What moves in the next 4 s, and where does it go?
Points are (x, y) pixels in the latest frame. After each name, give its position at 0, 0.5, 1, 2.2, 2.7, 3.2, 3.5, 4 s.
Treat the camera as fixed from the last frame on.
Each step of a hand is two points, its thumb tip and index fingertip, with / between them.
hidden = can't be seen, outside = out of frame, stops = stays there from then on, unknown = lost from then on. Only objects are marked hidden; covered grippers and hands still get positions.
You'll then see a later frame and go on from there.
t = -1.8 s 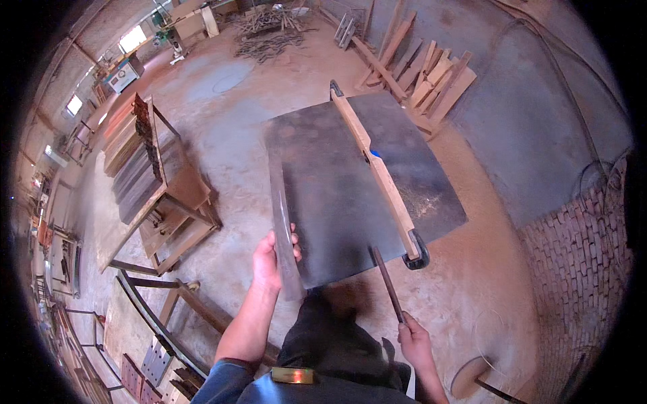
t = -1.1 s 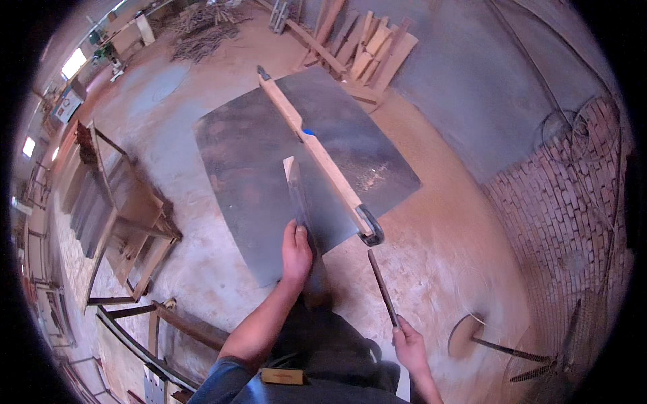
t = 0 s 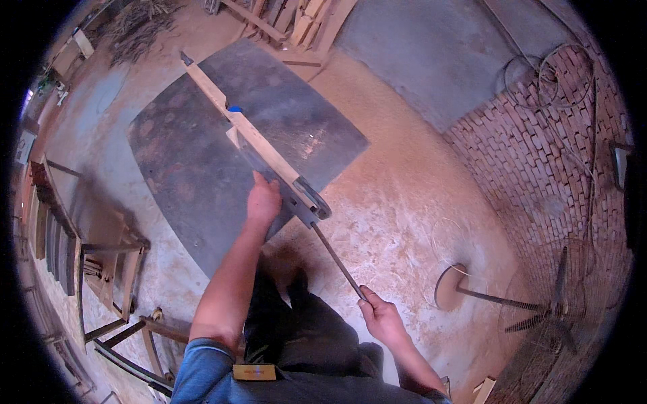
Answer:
thin dark wooden push stick: (339, 263) (326, 244) (299, 215) (220, 131) (255, 200) (229, 210) (182, 228) (116, 275)
dark wooden slat with holes: (272, 179) (260, 165) (243, 144) (200, 91) (166, 113) (106, 282) (130, 353) (158, 396)
left hand: (276, 182)/(254, 176) (262, 167)/(243, 162) (241, 144)/(227, 142) (204, 92)/(193, 94) (170, 128)/(175, 124) (118, 285)/(121, 285) (134, 349)/(142, 355) (154, 393)/(164, 395)
right hand: (361, 303)/(363, 287) (349, 282)/(350, 270) (323, 253)/(325, 241) (233, 155)/(240, 148) (277, 237)/(281, 230) (264, 234)/(264, 230) (213, 242)/(214, 237) (123, 281)/(131, 270)

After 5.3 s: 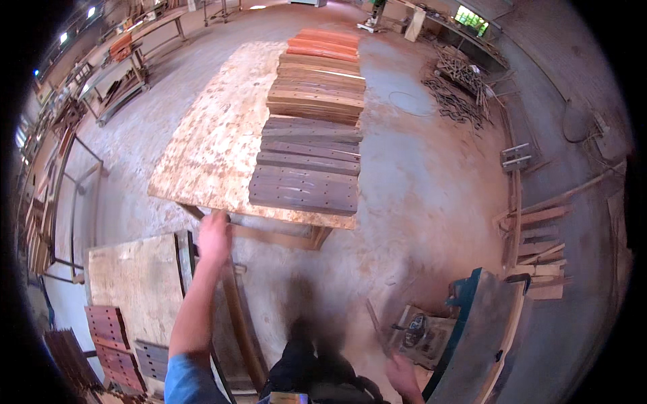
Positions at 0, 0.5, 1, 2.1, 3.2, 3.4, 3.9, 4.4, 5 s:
thin dark wooden push stick: (379, 328) (389, 363) (399, 366) outside outside outside outside outside outside
dark wooden slat with holes: (307, 172) (307, 162) (327, 201) (460, 398) outside (464, 399) (470, 395) (476, 392) (486, 372)
left hand: (224, 229)/(221, 213) (291, 164)/(291, 160) (308, 208)/(302, 203) (450, 394)/(448, 391) outside/(461, 402) (454, 397)/(456, 386) (463, 388)/(460, 379) (466, 386)/(466, 376) (475, 364)/(473, 356)
right hand: (388, 361)/(389, 352) (387, 391)/(391, 385) (400, 396)/(401, 388) outside outside outside outside outside outside

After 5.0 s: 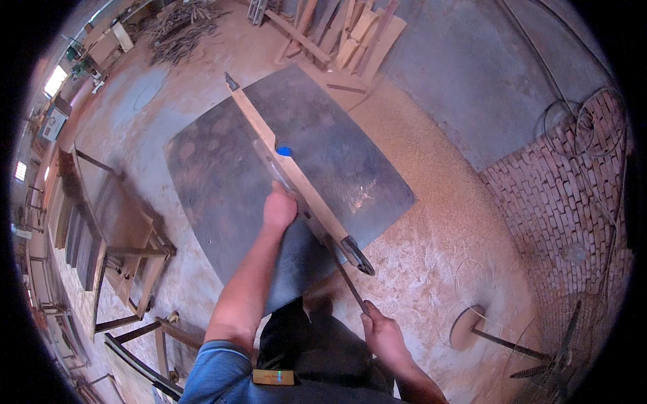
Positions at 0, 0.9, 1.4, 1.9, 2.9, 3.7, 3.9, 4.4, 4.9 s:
thin dark wooden push stick: (349, 280) (302, 218) (264, 172) (297, 235) (162, 278) (138, 279) (151, 277) (177, 287) (176, 286)
dark wooden slat with holes: (291, 191) (254, 142) (232, 110) (150, 190) (137, 396) (131, 390) (126, 391) hidden hidden
left hand: (290, 192)/(279, 188) (259, 144)/(252, 146) (249, 121)/(244, 124) (187, 199)/(187, 187) (154, 390)/(163, 396) (142, 379)/(145, 386) (95, 305)/(90, 302) (100, 269)/(92, 261) (102, 277)/(96, 272)
right hand: (365, 318)/(368, 303) (320, 256)/(325, 245) (282, 207)/(288, 199) (318, 272)/(324, 264) (174, 295)/(186, 282) (143, 294)/(151, 284) (159, 297)/(167, 290) (180, 313)/(190, 303) (181, 310)/(192, 301)

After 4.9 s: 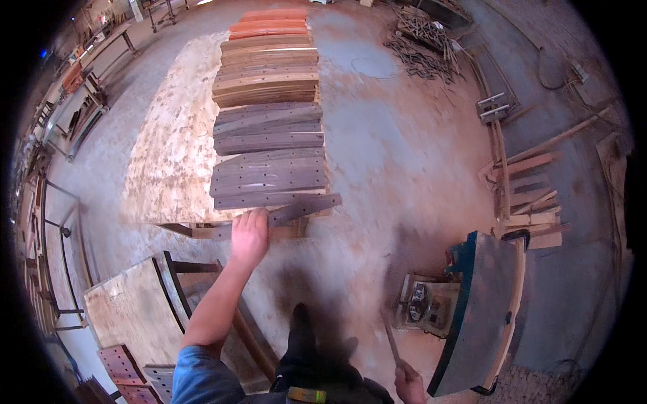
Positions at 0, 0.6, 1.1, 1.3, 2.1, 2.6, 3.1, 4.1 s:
thin dark wooden push stick: (390, 338) (424, 367) (455, 389) (455, 393) outside outside (464, 403) (483, 368)
dark wooden slat with holes: (276, 217) (359, 333) (435, 357) (454, 354) (474, 356) (475, 350) (479, 342) (488, 297)
left hand: (269, 228)/(265, 213) (349, 345)/(361, 341) (430, 365)/(438, 364) (451, 361)/(455, 361) (478, 359)/(476, 348) (480, 354)/(476, 343) (482, 347)/(480, 333) (491, 305)/(487, 291)
right hand: (398, 369)/(400, 362) (430, 397)/(431, 387) outside outside outside outside outside (477, 392)/(475, 386)

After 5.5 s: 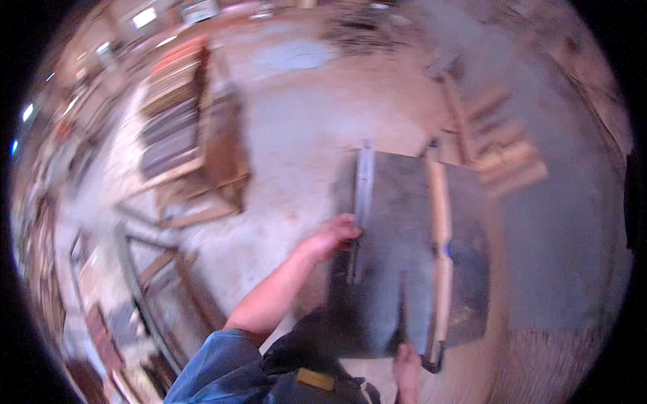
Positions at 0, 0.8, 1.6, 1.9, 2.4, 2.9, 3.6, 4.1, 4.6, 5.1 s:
thin dark wooden push stick: (402, 308) (308, 276) (219, 244) (223, 233) (223, 232) (223, 236) (223, 244) (218, 247) (221, 249) (226, 237)
dark wooden slat with holes: (361, 212) (137, 306) (123, 295) (122, 290) (122, 303) (122, 303) (125, 305) (123, 303) (125, 307) (120, 300)
left hand: (356, 233)/(359, 220) (140, 302)/(144, 303) (123, 292)/(130, 299) (123, 290)/(129, 299) (124, 302)/(126, 312) (124, 301)/(123, 312) (127, 303)/(123, 311) (124, 300)/(124, 306) (127, 303)/(128, 306) (144, 313)/(136, 321)
right hand: (403, 346)/(402, 347) (317, 319)/(332, 312) (228, 270)/(241, 263) (237, 256)/(242, 251) (238, 248)/(245, 252) (236, 252)/(246, 255) (232, 263)/(245, 260) (227, 268)/(236, 261) (231, 268)/(244, 263) (241, 250)/(249, 249)

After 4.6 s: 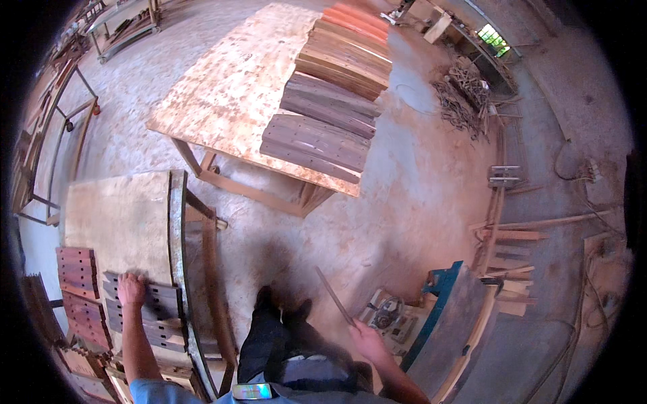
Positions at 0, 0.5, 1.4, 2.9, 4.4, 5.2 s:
thin dark wooden push stick: (335, 296) (339, 282) (336, 287) (356, 326) (356, 348) outside
dark wooden slat with holes: (309, 164) (309, 164) (309, 164) (315, 165) (326, 277) (412, 384)
left hand: (143, 277)/(140, 278) (173, 307)/(154, 309) (165, 330)/(149, 316) (297, 158)/(303, 146) (323, 285)/(322, 283) (410, 379)/(419, 379)
right hand: (353, 328)/(356, 320) (362, 310)/(361, 307) (360, 312)/(359, 310) (357, 356)/(358, 352) (358, 380)/(360, 372) outside

